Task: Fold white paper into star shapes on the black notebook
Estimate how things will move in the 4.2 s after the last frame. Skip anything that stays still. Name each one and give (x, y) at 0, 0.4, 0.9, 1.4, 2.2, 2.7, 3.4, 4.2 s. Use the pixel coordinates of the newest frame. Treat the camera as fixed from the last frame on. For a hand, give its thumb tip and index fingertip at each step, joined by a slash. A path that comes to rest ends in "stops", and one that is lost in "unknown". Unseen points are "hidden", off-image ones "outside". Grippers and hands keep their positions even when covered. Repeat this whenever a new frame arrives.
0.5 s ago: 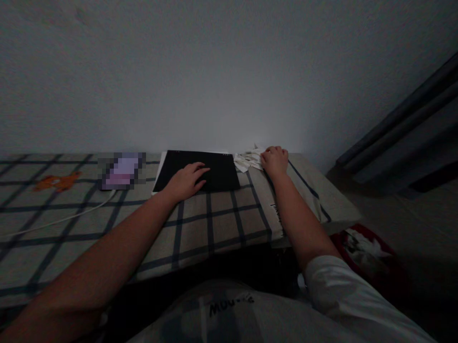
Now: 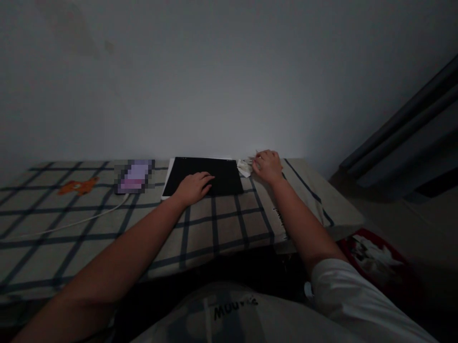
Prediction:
left hand: (210, 185)/(214, 178) (213, 192)/(214, 183) (211, 192)/(212, 180) (174, 185)/(168, 173) (147, 193)/(125, 180) (147, 193)/(134, 188) stops
right hand: (253, 161)/(252, 163) (214, 191)/(213, 181) (216, 191)/(215, 181) (216, 192)/(215, 182) (217, 191)/(215, 182) stops

